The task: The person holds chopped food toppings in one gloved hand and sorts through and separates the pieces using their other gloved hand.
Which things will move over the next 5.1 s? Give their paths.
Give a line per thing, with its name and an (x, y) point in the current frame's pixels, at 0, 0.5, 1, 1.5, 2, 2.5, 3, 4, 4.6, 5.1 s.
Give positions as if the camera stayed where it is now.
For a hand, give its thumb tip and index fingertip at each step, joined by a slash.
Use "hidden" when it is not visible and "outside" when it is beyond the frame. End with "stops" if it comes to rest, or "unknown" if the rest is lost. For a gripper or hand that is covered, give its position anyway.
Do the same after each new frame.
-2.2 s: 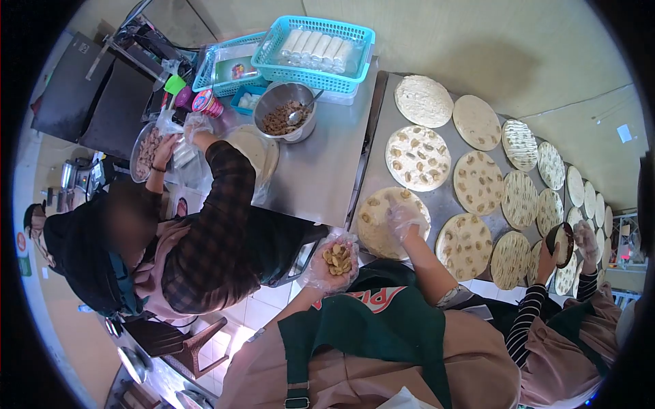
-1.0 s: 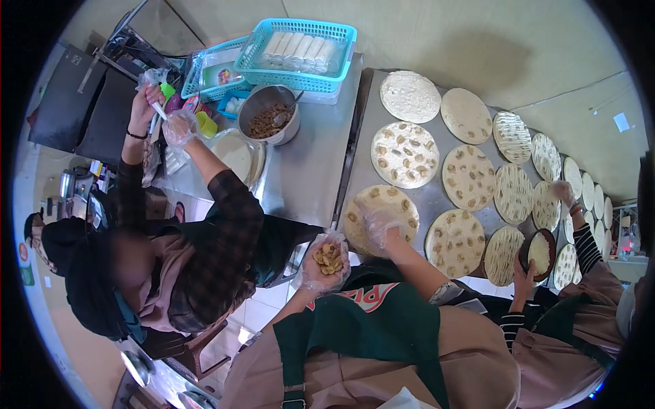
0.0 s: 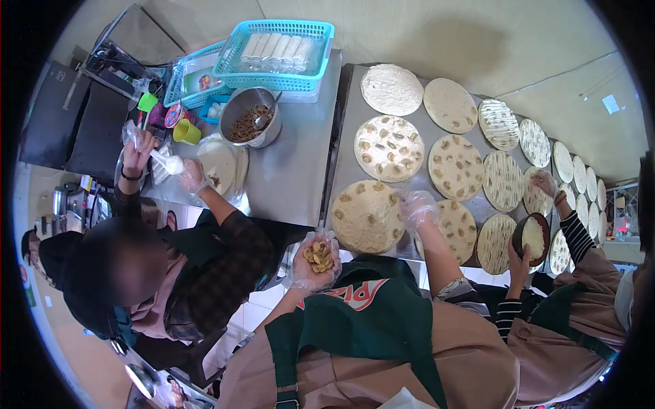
handful of sliced mushrooms: (318, 257) (320, 256) (320, 256) (309, 259) (303, 254) (298, 260) (289, 265) (301, 273) (299, 271) (306, 272)
left hand: (312, 241)/(319, 239) (315, 240)/(322, 237) (314, 240)/(321, 237) (302, 240)/(312, 238) (293, 235)/(308, 227) (290, 242)/(302, 235) (281, 249)/(290, 241) (295, 253)/(309, 253) (289, 252)/(303, 241) (298, 255)/(313, 247)
right hand: (400, 201)/(396, 196) (410, 214)/(408, 207) (399, 239)/(400, 232) (382, 234)/(377, 227) (322, 251)/(321, 245) (320, 253)/(322, 247) (344, 230)/(350, 229) (305, 265)/(305, 260) (315, 272)/(312, 266) (319, 270)/(322, 266)

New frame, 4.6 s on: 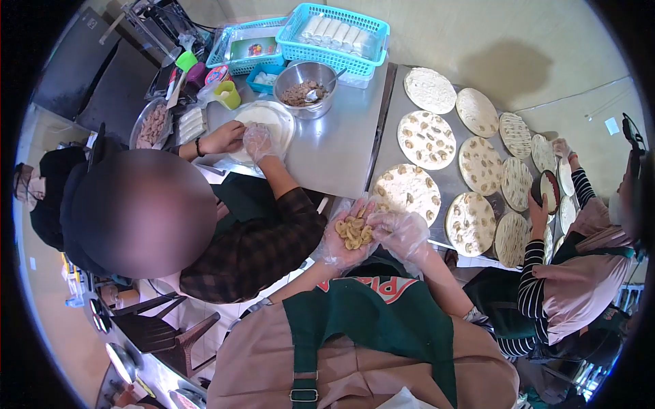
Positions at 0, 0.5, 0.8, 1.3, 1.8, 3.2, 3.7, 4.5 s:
handful of sliced mushrooms: (353, 233) (354, 239) (353, 240) (346, 238) (345, 237) hidden (357, 247) (353, 237)
left hand: (345, 212)/(362, 201) (348, 220)/(364, 213) (351, 219)/(366, 215) (341, 219)/(351, 214) (341, 215)/(355, 210) (351, 222)/(364, 221) (357, 221)/(368, 226) (351, 218)/(364, 219)
right hand: (376, 230)/(373, 224) (374, 233)/(375, 231) (384, 228)/(385, 227) (400, 227)/(404, 225) (395, 220)/(399, 218) (345, 243)/(346, 235) (369, 235)/(372, 228) (364, 230)/(364, 216)

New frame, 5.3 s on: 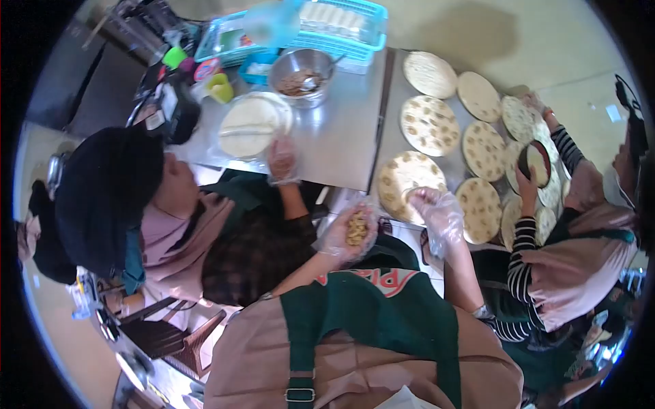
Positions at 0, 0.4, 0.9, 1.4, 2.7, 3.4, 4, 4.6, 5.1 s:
left hand: (355, 207)/(364, 209) (349, 208)/(355, 204) (347, 204)/(355, 202) (349, 204)/(357, 202) (352, 206)/(363, 199) (353, 206)/(366, 201) (351, 203)/(374, 203) stops
right hand: (411, 200)/(410, 199) (425, 220)/(429, 218) (421, 212)/(427, 210) (439, 194)/(438, 186) (428, 174)/(424, 167) (422, 175)/(422, 172) (376, 215)/(365, 207) (417, 196)/(414, 190) (426, 192)/(430, 191)

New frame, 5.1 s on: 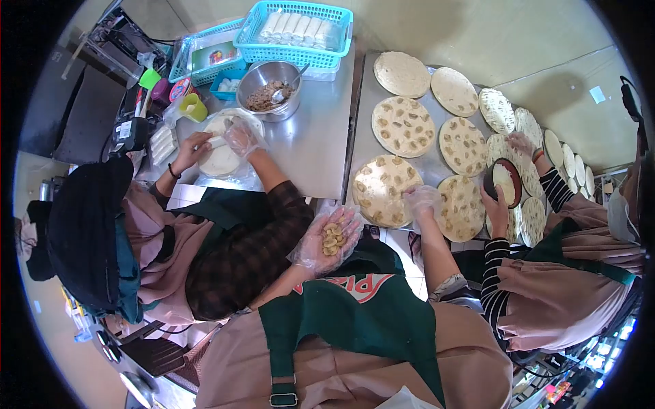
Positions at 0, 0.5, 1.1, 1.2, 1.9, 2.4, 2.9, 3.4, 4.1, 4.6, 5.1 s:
left hand: (327, 216)/(343, 210) (326, 212)/(346, 205) (324, 215)/(342, 209) (324, 216)/(343, 210) (328, 215)/(357, 221) (324, 218)/(348, 220) (320, 220)/(339, 218) (321, 220)/(340, 217) (331, 203)/(344, 206) (337, 208)/(345, 213) (335, 211)/(350, 212)
right hand: (403, 195)/(408, 194) (342, 234)/(334, 223) (402, 200)/(404, 195) (402, 203)/(404, 198) (343, 233)/(336, 226) (385, 195)/(384, 188) (383, 193)/(386, 193) (402, 188)/(400, 181) (334, 244)/(332, 229) (342, 239)/(339, 233) (341, 238)/(342, 233)

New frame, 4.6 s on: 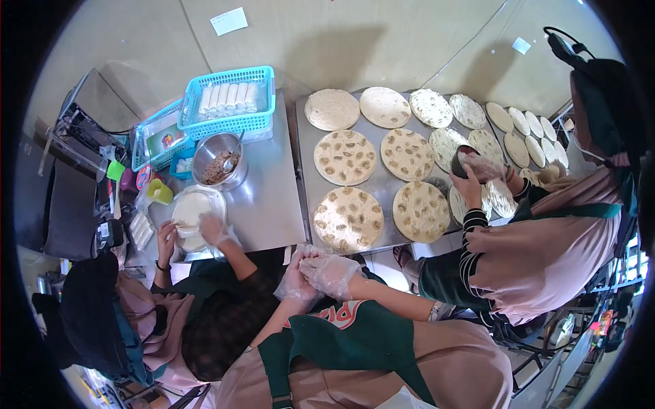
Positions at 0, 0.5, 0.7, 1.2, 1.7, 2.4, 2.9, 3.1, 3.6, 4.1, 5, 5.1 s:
handful of sliced mushrooms: hidden hidden hidden (307, 252) (303, 228) (325, 166) (318, 181) (324, 176) (332, 176) (337, 172) (339, 146) (339, 146)
left hand: (300, 250)/(308, 252) (299, 253)/(312, 250) (296, 253)/(307, 249) (296, 236)/(301, 243) (292, 214)/(298, 218) (317, 153)/(323, 157) (308, 169)/(314, 172) (312, 165)/(319, 166) (321, 164)/(327, 167) (327, 161)/(333, 162) (324, 134)/(340, 130) (324, 134)/(343, 129)
right hand: (311, 275)/(307, 271) (308, 275)/(308, 270) (307, 267)/(305, 263) (348, 185)/(342, 177) (376, 124)/(375, 118) (372, 114)/(365, 113) (405, 99)/(405, 99) (398, 97)/(399, 98) (411, 89)/(409, 87) (403, 90)/(401, 88) (356, 114)/(352, 111) (352, 128)/(344, 128)

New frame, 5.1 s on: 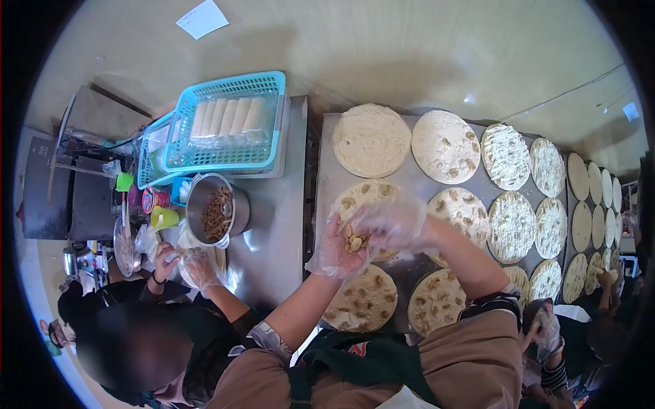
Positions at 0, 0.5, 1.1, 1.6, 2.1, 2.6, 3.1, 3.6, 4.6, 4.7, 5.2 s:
handful of sliced mushrooms: (354, 239) (344, 241) (350, 239) (330, 258) (334, 254) (341, 252) (342, 252) (343, 232) (353, 232) (353, 234) (351, 228)
left hand: (339, 215)/(368, 210) (330, 220)/(355, 208) (338, 223)/(360, 215) (317, 243)/(335, 234) (321, 239)/(338, 230) (327, 235)/(346, 230) (328, 235)/(348, 229) (334, 220)/(351, 209) (352, 211)/(363, 202) (354, 215)/(364, 207) (346, 215)/(354, 213)
right hand: (372, 238)/(362, 230) (364, 239)/(357, 231) (385, 225)/(375, 206) (477, 133)/(475, 128) (457, 120)/(456, 118) (473, 112)/(470, 105) (464, 124)/(461, 117) (450, 142)/(448, 139) (374, 216)/(368, 205) (377, 210)/(370, 200) (353, 208)/(356, 208)

